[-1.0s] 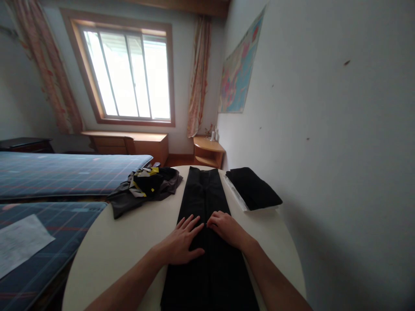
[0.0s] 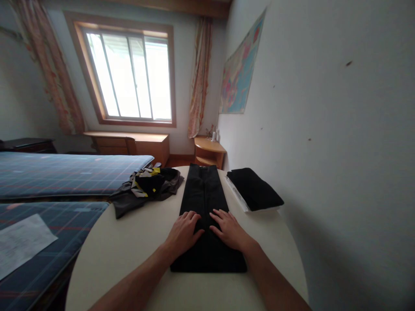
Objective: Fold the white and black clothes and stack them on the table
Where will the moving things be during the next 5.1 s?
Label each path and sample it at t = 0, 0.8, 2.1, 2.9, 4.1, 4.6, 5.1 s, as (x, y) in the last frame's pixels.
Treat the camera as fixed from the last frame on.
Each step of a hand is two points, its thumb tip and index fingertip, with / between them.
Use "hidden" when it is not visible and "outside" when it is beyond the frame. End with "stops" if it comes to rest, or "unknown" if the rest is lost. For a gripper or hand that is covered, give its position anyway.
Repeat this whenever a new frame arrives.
left hand: (203, 231)/(202, 220) (210, 272)/(217, 263) (200, 248)/(203, 246) (197, 250)/(203, 247) (185, 227)/(190, 225) (187, 210)/(189, 204) (186, 213)/(188, 205)
right hand: (211, 228)/(209, 214) (213, 230)/(211, 215) (210, 262)/(208, 246) (209, 258)/(205, 248) (225, 229)/(220, 226) (225, 211)/(221, 206) (223, 212)/(220, 206)

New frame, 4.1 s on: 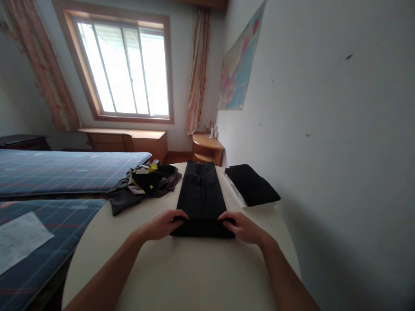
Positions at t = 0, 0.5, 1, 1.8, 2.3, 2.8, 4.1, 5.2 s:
black pants: (202, 199) (202, 202) (201, 202) (202, 225) (202, 228) (203, 234) (203, 235) (203, 250)
left hand: (183, 222)/(188, 221) (185, 205)/(186, 200) (184, 209)/(186, 201) (195, 256)/(201, 253) (191, 243)/(192, 233) (186, 250)/(188, 243) (190, 214)/(193, 211) (182, 225)/(188, 217)
right hand: (223, 224)/(218, 222) (223, 206)/(219, 201) (220, 208)/(217, 202) (214, 247)/(214, 247) (217, 244)/(217, 236) (223, 251)/(219, 246) (216, 215)/(211, 211) (220, 227)/(212, 220)

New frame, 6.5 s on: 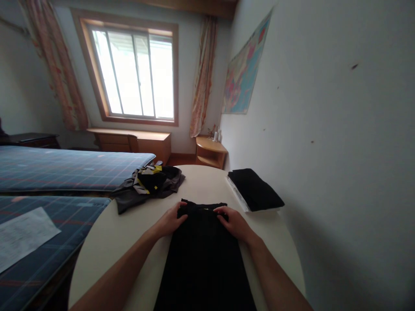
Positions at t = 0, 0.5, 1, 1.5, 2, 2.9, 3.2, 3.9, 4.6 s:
black pants: (204, 257) (204, 257) (205, 260) (203, 259) (204, 260) (203, 259) (208, 243) (204, 216) (206, 204)
left hand: (186, 215)/(188, 204) (183, 218)/(187, 204) (183, 224)/(187, 218) (184, 207)/(184, 205) (182, 209)/(182, 208) (195, 220)/(197, 208) (194, 221)/(198, 213) (189, 208)/(189, 202) (191, 215)/(190, 205)
right hand: (219, 217)/(214, 212) (224, 221)/(224, 220) (226, 225)/(225, 224) (222, 211)/(221, 206) (225, 212)/(222, 210) (209, 231)/(208, 220) (212, 222)/(211, 210) (209, 247)/(205, 222) (222, 215)/(222, 206)

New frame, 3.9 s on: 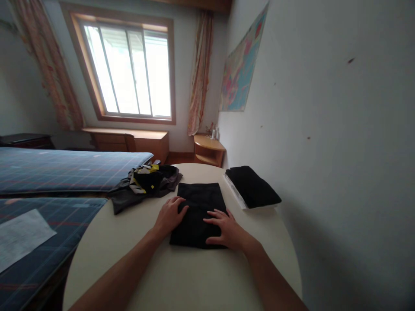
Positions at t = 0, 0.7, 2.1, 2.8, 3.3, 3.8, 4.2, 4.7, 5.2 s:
black pants: (201, 214) (204, 202) (206, 205) (206, 205) (207, 236) (207, 251) (208, 258) (205, 265) (204, 275)
left hand: (186, 206)/(186, 201) (189, 213)/(188, 203) (184, 220)/(184, 218) (196, 233)/(203, 221) (195, 227)/(199, 226) (194, 222)/(200, 221) (190, 214)/(194, 212) (186, 216)/(188, 203) (179, 218)/(183, 209)
right hand: (206, 245)/(203, 220) (220, 212)/(220, 204) unknown

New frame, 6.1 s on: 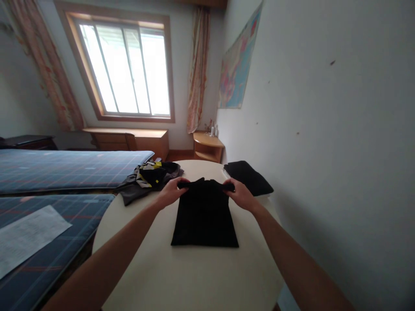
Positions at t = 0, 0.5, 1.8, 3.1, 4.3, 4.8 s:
black pants: (205, 214) (206, 233) (206, 235) (204, 214) stops
left hand: (187, 189)/(189, 183) (184, 240)/(190, 236) (177, 216)/(184, 214) (180, 199)/(186, 194) (203, 231)/(206, 206) (203, 230)/(206, 216)
right hand: (224, 190)/(223, 186) (235, 240)/(221, 225) (201, 244)/(191, 228) (191, 231)/(183, 222) (227, 208)/(228, 209) (225, 210)/(225, 202)

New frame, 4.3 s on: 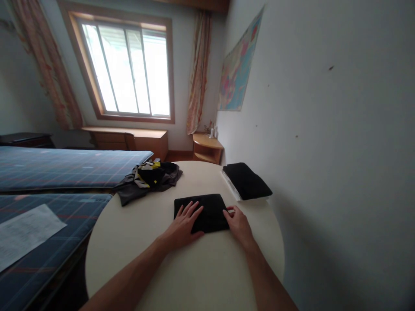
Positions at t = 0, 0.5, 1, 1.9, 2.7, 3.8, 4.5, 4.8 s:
black pants: (202, 213) (203, 213) (202, 221) (205, 244) (236, 183) (244, 180) (247, 179) (247, 179)
left hand: (200, 233)/(204, 207) (201, 232)/(204, 217) (194, 212)/(196, 207) (190, 212)/(194, 205) (196, 216)/(195, 205) (193, 219)/(195, 206) (193, 213)/(193, 202) (191, 211)/(191, 201)
right hand: (225, 210)/(227, 210) (223, 211)/(224, 204) (203, 222)/(201, 210) (204, 221)/(208, 214) (233, 169)/(234, 165) (242, 170)/(248, 168) (200, 204)/(204, 197) (204, 212)/(205, 203)

